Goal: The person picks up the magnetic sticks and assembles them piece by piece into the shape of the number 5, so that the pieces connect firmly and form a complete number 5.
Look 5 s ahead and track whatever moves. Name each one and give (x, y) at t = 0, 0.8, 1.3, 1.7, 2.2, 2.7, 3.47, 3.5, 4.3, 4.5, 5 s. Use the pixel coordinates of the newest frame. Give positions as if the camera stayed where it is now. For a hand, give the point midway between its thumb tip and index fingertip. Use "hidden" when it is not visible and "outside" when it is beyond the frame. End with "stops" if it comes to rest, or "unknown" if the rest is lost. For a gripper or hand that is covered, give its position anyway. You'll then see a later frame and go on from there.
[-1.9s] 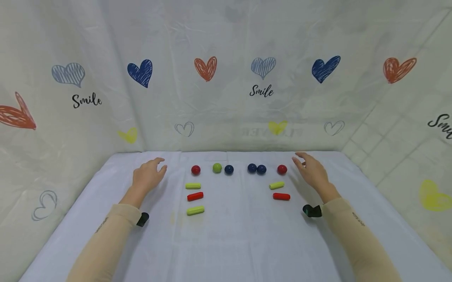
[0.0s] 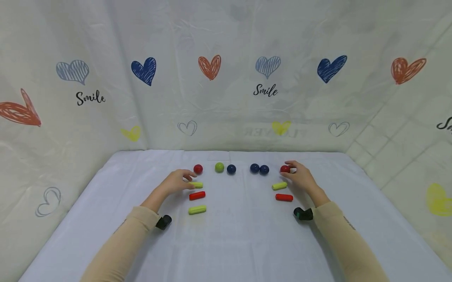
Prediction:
yellow-green magnetic stick: (196, 185) (195, 185) (196, 181) (197, 179) (205, 179) (216, 179) (224, 179) (225, 179) (235, 180) (236, 180) (239, 180)
red magnetic ball: (285, 170) (285, 170) (286, 167) (283, 164) (272, 168) (262, 174) (253, 180) stops
left hand: (201, 183) (201, 186) (200, 183) (202, 181) (210, 182) (221, 181) (230, 181) (231, 181) (241, 182) stops
right hand: (290, 168) (290, 171) (291, 168) (288, 165) (277, 169) (267, 175) (258, 181) stops

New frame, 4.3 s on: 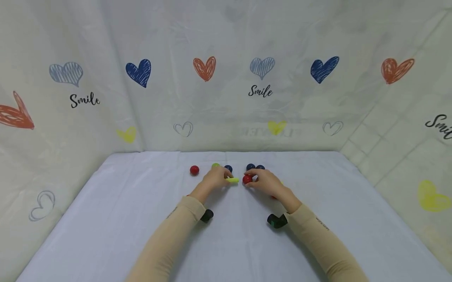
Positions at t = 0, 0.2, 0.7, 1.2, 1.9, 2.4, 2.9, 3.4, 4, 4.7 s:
left hand: (237, 182) (238, 182) (240, 181) (238, 180) (227, 170) (212, 167) (201, 168) (202, 169) (200, 170) (199, 172)

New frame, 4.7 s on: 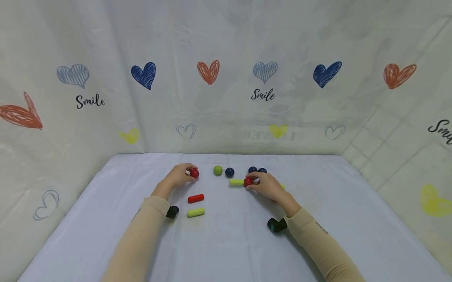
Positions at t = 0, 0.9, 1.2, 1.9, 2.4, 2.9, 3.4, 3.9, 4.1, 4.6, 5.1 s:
red magnetic ball: (194, 173) (205, 178) (209, 180) (218, 182) (221, 182) stops
left hand: (201, 174) (212, 180) (217, 182) (226, 184) (229, 185) (230, 185) (232, 184) (228, 178) (226, 179) (213, 182) (206, 191)

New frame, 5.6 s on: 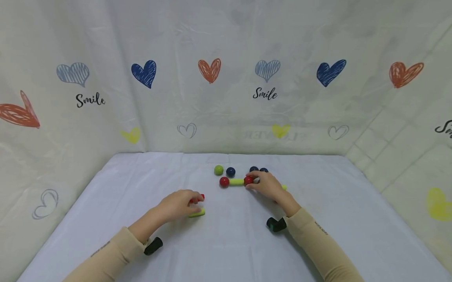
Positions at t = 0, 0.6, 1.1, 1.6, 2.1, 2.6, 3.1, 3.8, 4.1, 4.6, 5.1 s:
yellow-green magnetic stick: (196, 213) (197, 212) (199, 209) (207, 201) (223, 196) stops
left hand: (207, 208) (207, 216) (206, 212) (216, 203) (232, 196) (234, 195) (231, 192) (233, 193) (231, 192) (229, 189) (229, 187)

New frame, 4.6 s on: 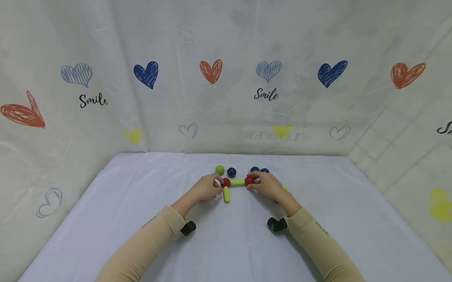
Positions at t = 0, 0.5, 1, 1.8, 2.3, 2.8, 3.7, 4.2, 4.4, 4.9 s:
dark blue magnetic ball: (265, 171) (265, 171) (265, 171) (264, 172) (267, 172) (264, 171) (245, 186) (235, 202) (232, 203) (228, 205)
right hand: (253, 182) (253, 181) (268, 170) (270, 173) (273, 172) (269, 173) (251, 188) (240, 203) (237, 206) (235, 207)

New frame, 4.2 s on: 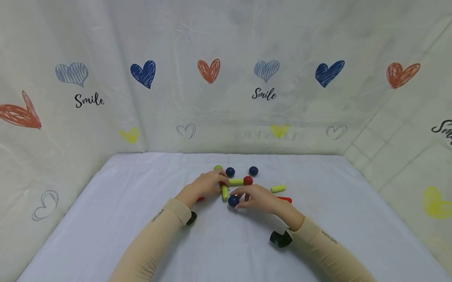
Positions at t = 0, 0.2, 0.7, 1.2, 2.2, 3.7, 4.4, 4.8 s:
dark blue magnetic ball: (234, 201) (231, 203) (227, 205) (226, 205) (220, 206) stops
yellow-green magnetic stick: (278, 189) (278, 189) (278, 189) (278, 189) (278, 189) (278, 189) (274, 184) (262, 184)
left hand: (231, 189) (231, 189) (231, 190) (230, 190) (225, 190) (226, 206) stops
right hand: (239, 203) (236, 206) (234, 207) (231, 207) (226, 207) (285, 188) (281, 186) (269, 186)

